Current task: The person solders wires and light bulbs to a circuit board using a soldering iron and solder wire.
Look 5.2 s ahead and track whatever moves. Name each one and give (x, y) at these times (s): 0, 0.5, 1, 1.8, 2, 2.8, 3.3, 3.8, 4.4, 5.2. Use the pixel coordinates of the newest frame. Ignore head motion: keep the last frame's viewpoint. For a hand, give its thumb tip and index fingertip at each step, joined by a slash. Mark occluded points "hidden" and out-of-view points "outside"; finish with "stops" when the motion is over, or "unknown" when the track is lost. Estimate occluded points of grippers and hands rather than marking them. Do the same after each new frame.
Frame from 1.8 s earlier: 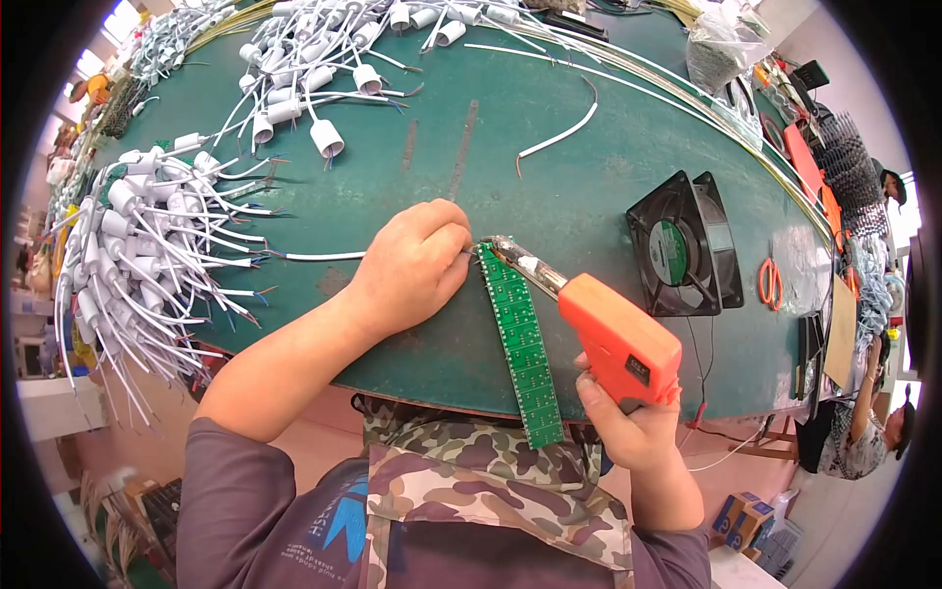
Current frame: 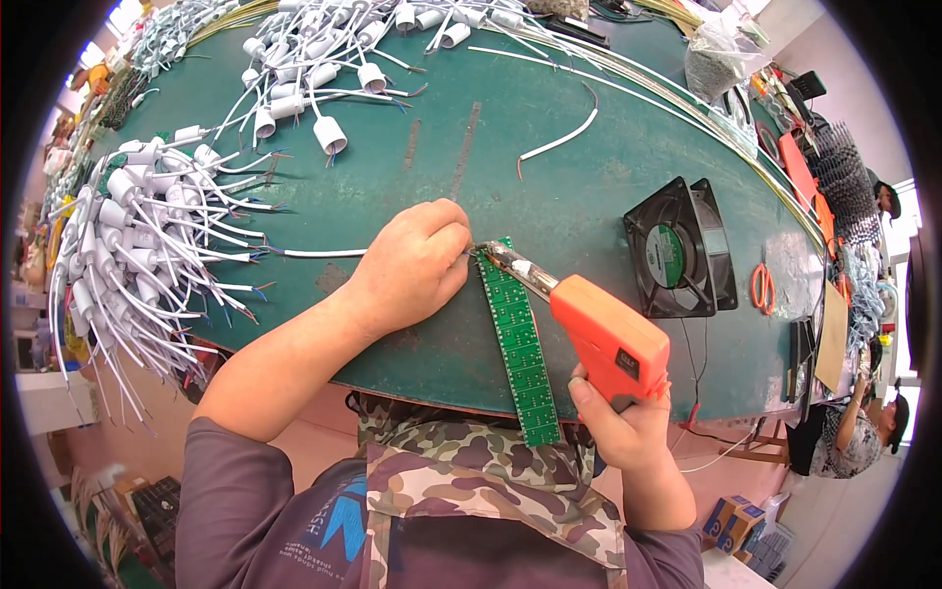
orange soldering gun: (602, 330) (603, 330) (623, 334) (629, 340) (630, 341) (632, 332) (622, 339) (609, 330) (620, 335) (662, 354)
white lamp socket with cable: hidden (350, 255) (350, 255) (350, 255) (350, 257) (352, 270) (351, 285) (349, 285) (351, 286) (337, 289)
right hand: (574, 387)/(589, 344) (576, 389)/(592, 337) (590, 392)/(614, 337) (594, 405)/(621, 340) (595, 405)/(621, 341) (596, 383)/(613, 330) (588, 392)/(604, 346) (580, 387)/(593, 347) (586, 393)/(602, 350) (624, 407)/(648, 356)

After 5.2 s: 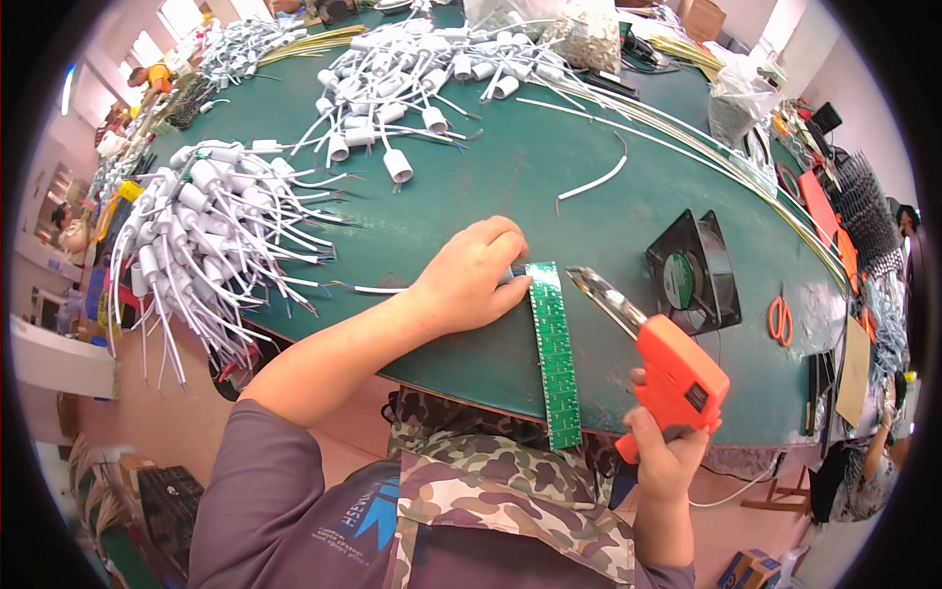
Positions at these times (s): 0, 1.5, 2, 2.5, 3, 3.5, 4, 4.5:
orange soldering gun: (674, 368) (680, 384) (662, 367) (645, 359) (639, 362) stops
white lamp socket with cable: (396, 290) (415, 284) stops
white lamp socket with cable: (397, 165) (493, 277) (393, 316) (384, 319) (508, 283) stops
left hand: (518, 269)/(513, 251) (502, 291)/(504, 286) (512, 282)/(511, 278) (514, 282)/(508, 278) stops
right hand: (638, 416)/(662, 371) (640, 430)/(669, 383) (626, 416)/(654, 364) (614, 413)/(636, 362) (613, 412)/(632, 363) (611, 414)/(626, 368) (608, 412)/(620, 371) (607, 416)/(623, 377)

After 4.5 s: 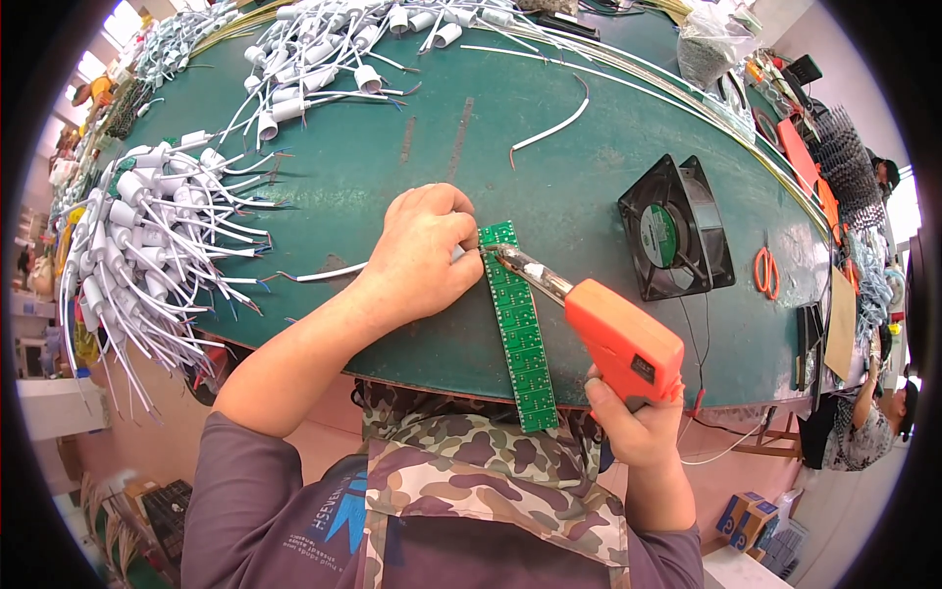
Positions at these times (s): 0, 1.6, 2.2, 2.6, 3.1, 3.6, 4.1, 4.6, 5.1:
orange soldering gun: (618, 334) (612, 336) (610, 335) (610, 335) (633, 340) (638, 346) (667, 371) (693, 378) (700, 374)
white lamp socket with cable: (456, 253) (456, 252) (455, 250) (455, 250) (455, 249) (454, 248) (448, 264) (435, 116) (475, 215)
right hand: (588, 391)/(603, 347) (587, 391)/(602, 351) (586, 388)/(602, 350) (584, 391)/(602, 348) (602, 399)/(622, 345) (602, 402)/(625, 349) (626, 425)/(652, 374) (654, 423)/(678, 377) (661, 420)/(684, 377)

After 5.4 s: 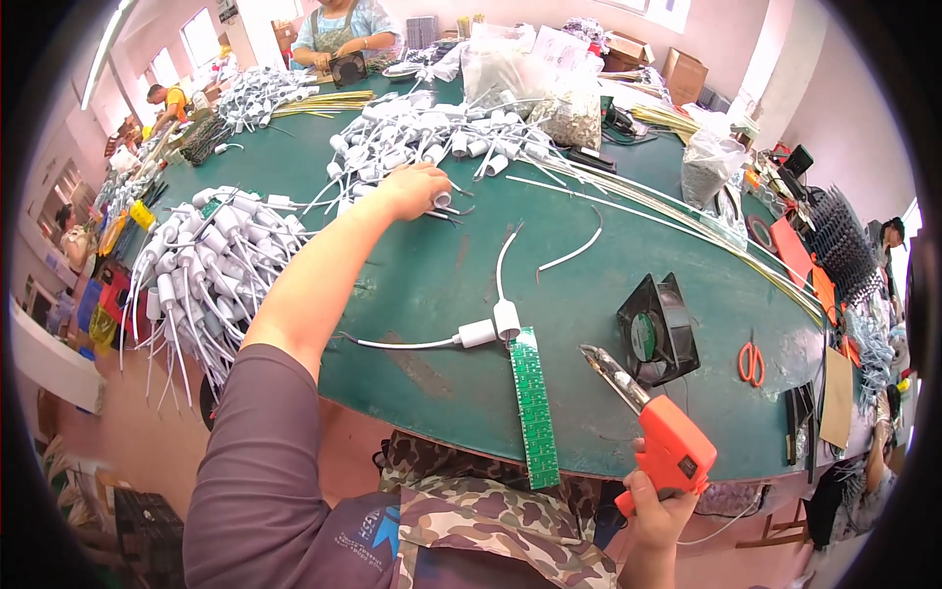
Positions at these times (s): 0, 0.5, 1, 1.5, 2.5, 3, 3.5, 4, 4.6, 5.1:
orange soldering gun: (671, 440) (668, 447) (659, 451) (657, 447) (616, 434) (603, 430) (601, 430) (611, 427) (622, 431) (626, 433)
white lamp socket with cable: (440, 197) (495, 359) (480, 388) (424, 348) (419, 346) hidden hidden hidden hidden (420, 347)
left hand: (426, 203)/(446, 193) (477, 364)/(485, 345) (483, 388)/(496, 377) (495, 365)/(501, 359) (492, 365)/(498, 357) unknown
right hand: (637, 479)/(660, 439) (632, 483)/(657, 444) (618, 490)/(643, 452) (617, 490)/(642, 447) (594, 476)/(609, 437) (580, 468)/(596, 437) (578, 468)/(597, 432) (587, 468)/(602, 437) (591, 479)/(608, 435) (600, 478)/(620, 432)

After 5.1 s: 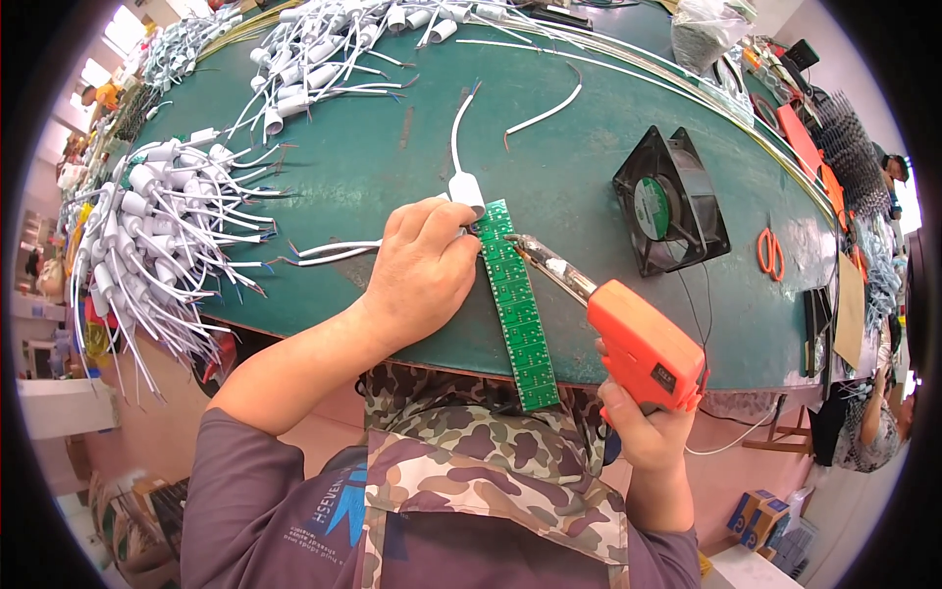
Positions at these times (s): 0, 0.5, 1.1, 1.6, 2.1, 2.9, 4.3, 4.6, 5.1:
orange soldering gun: (640, 337) (645, 341) (643, 340) (622, 339) (609, 335) (632, 339) (670, 348) (695, 352) (699, 343)
white lamp socket with cable: (365, 252) (359, 255) (360, 252) (368, 248) (366, 248) (366, 250) (459, 252) (532, 139) (503, 220)
left hand: (461, 256)/(468, 247) (461, 261)/(470, 246) (465, 256)/(467, 249) (469, 254)/(471, 250) (464, 255)/(468, 249) (464, 255)/(468, 250) (434, 257)/(451, 241) (493, 247)/(507, 240) (346, 66)/(350, 52)
right hand: (611, 393)/(633, 335) (616, 393)/(640, 339) (611, 395)/(633, 339) (601, 391)/(616, 339) (583, 386)/(603, 341) (605, 390)/(625, 345) (632, 399)/(658, 351) (656, 398)/(678, 352) (655, 387)/(680, 342)

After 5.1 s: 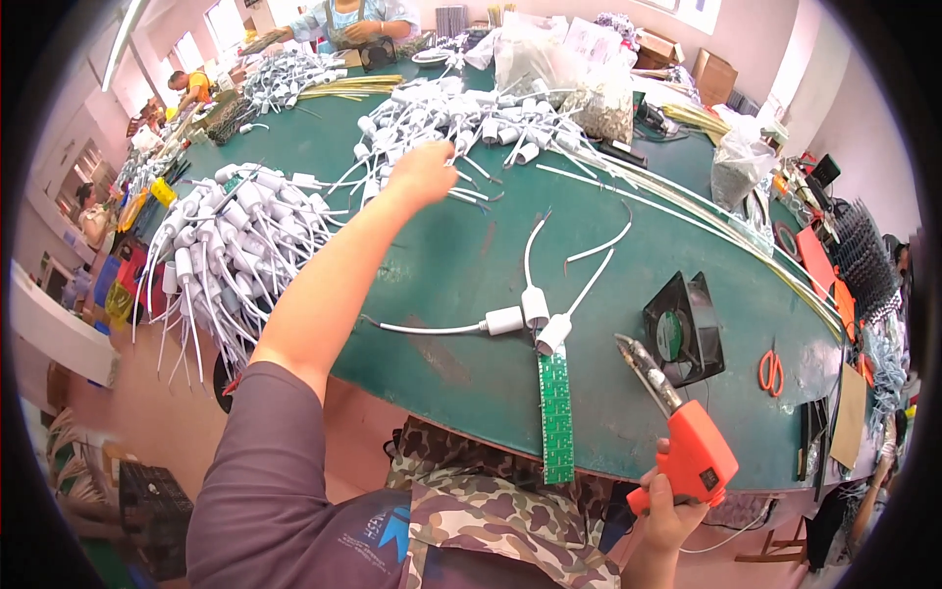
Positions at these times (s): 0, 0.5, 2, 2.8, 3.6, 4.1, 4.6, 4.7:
orange soldering gun: (693, 446) (694, 445) (706, 458) (683, 388) (667, 390) (655, 384) (635, 389) (643, 398)
white lamp socket with cable: hidden hidden (515, 253) (502, 375) (551, 398) (559, 404) (551, 417) (533, 404)
left hand: (447, 170)/(451, 156) (452, 160)/(454, 158) (515, 277)/(529, 236) (585, 420)/(614, 414) (571, 417)/(576, 398) (575, 425)/(577, 412) (552, 431)/(575, 426) (538, 417)/(557, 409)
right hand: (653, 480)/(678, 445) (648, 475)/(676, 441) (679, 499)/(687, 453) (620, 427)/(650, 392) (611, 427)/(638, 398) (601, 422)/(622, 399) (585, 431)/(604, 403) (587, 441)/(606, 411)

